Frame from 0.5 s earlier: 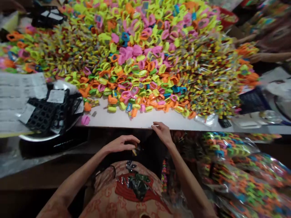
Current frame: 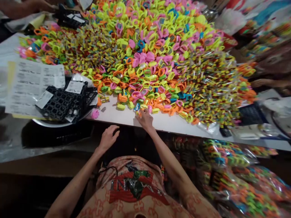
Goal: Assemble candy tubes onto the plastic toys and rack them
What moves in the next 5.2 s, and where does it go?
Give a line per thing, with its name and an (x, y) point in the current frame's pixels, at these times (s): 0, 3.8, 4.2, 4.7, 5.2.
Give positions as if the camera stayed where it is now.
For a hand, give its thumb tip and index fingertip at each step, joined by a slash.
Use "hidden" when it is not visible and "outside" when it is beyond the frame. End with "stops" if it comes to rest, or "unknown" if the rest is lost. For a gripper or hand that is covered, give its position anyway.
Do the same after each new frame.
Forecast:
white power bank: hidden (114, 164) (110, 170) (108, 173) (89, 175)
left hand: (118, 132)/(120, 130) (119, 164)/(113, 164) (113, 173)/(107, 168) (113, 178)/(111, 173) (80, 190)/(82, 184)
right hand: (137, 116)/(139, 112) (143, 144)/(140, 143) stops

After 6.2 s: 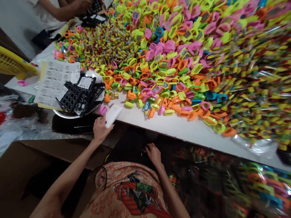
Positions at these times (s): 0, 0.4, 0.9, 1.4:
white power bank: (112, 115) (112, 108) (111, 107) (106, 105)
left hand: (112, 124)/(106, 114) (112, 115)/(104, 105) (111, 113)/(102, 105) (127, 96)/(121, 85)

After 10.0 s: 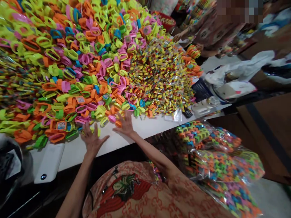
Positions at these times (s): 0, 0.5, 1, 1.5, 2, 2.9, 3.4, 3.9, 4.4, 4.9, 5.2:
left hand: (108, 135)/(95, 124) (110, 123)/(101, 114) (113, 121)/(109, 113) (117, 129)/(113, 121) (118, 133)/(116, 124) unknown
right hand: (113, 128)/(117, 113) (119, 117)/(118, 109) (165, 156)/(164, 155) (159, 149)/(158, 147) (160, 151)/(158, 150) (142, 133)/(146, 137) (149, 145)/(148, 148) (153, 164)/(152, 165) (152, 163)/(150, 162) (155, 154)/(153, 154) (154, 131)/(152, 131)

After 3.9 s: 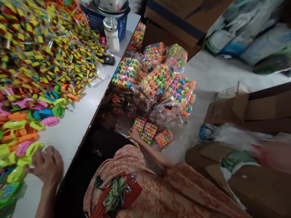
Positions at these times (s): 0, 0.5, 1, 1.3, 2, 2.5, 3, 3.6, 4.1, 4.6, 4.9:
pink toy watch: (50, 121) (50, 121) (50, 121) (52, 125) (57, 155) (47, 171) (44, 179) (43, 181) (32, 194) outside outside
yellow toy watch: hidden hidden hidden hidden (33, 158) (33, 158) (33, 158) (33, 158) (33, 158) (33, 158) (23, 173)
candy tube with yellow cap: hidden hidden hidden hidden (51, 146) (28, 174) (28, 180) (34, 180) (36, 182) (30, 186) (26, 188)
left hand: (59, 152)/(54, 145) (70, 146)/(65, 138) (84, 130)/(82, 123) (59, 128)/(53, 122) (54, 155)/(52, 159) (50, 165)/(52, 163) (52, 169)/(48, 167) (56, 169)/(56, 166) (46, 180)/(46, 179) (24, 169)/(21, 171) (16, 176)/(20, 169)
right hand: (128, 132)/(129, 134) (128, 132)/(127, 133) (121, 125)/(120, 126) (89, 114)/(91, 116) (61, 140)/(62, 141) (43, 166)/(48, 164) (43, 169)/(45, 170) (50, 168)/(49, 174) (49, 167)/(46, 163) (53, 121)/(55, 121) (55, 123)/(51, 123)

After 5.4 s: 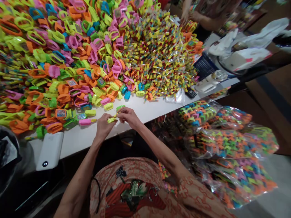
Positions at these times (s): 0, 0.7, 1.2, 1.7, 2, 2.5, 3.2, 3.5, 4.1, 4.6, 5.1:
yellow toy watch: (111, 120) (114, 124) (114, 125) (113, 128) (103, 118) (94, 122) stops
green toy watch: (120, 108) (120, 108) (120, 108) (120, 108) (120, 108) (122, 109) (117, 118) (119, 121) (117, 128) (108, 128) (98, 127)
yellow toy watch: (108, 107) (108, 107) (108, 107) (108, 107) (108, 107) (108, 107) (108, 107) (108, 107) (108, 107) (109, 105) (117, 112)
candy tube with yellow cap: (117, 116) (118, 119) (119, 122) (118, 124) (106, 115) (101, 114) (101, 114) (101, 114) (101, 114) hidden hidden
candy tube with yellow cap: hidden hidden hidden hidden (145, 102) (138, 101) (123, 115) (123, 118) (122, 127) hidden hidden
left hand: (116, 120)/(113, 119) (114, 126)/(115, 125) (115, 127)/(115, 128) (119, 125)/(113, 130) (108, 115)/(105, 114) (126, 110)/(121, 112) (122, 118)/(119, 117) (122, 121)/(123, 117) (121, 129)/(117, 132) (111, 107)/(109, 106) (122, 112)/(117, 111)
right hand: (116, 116)/(118, 114) (117, 119)/(116, 119) (119, 123)/(117, 121) (119, 127)/(116, 125) (141, 104)/(140, 102) (137, 103)/(135, 101) (123, 115)/(120, 118) (123, 118)/(122, 121) (122, 127)/(122, 129) (142, 99)/(142, 96) (122, 108)/(125, 107)

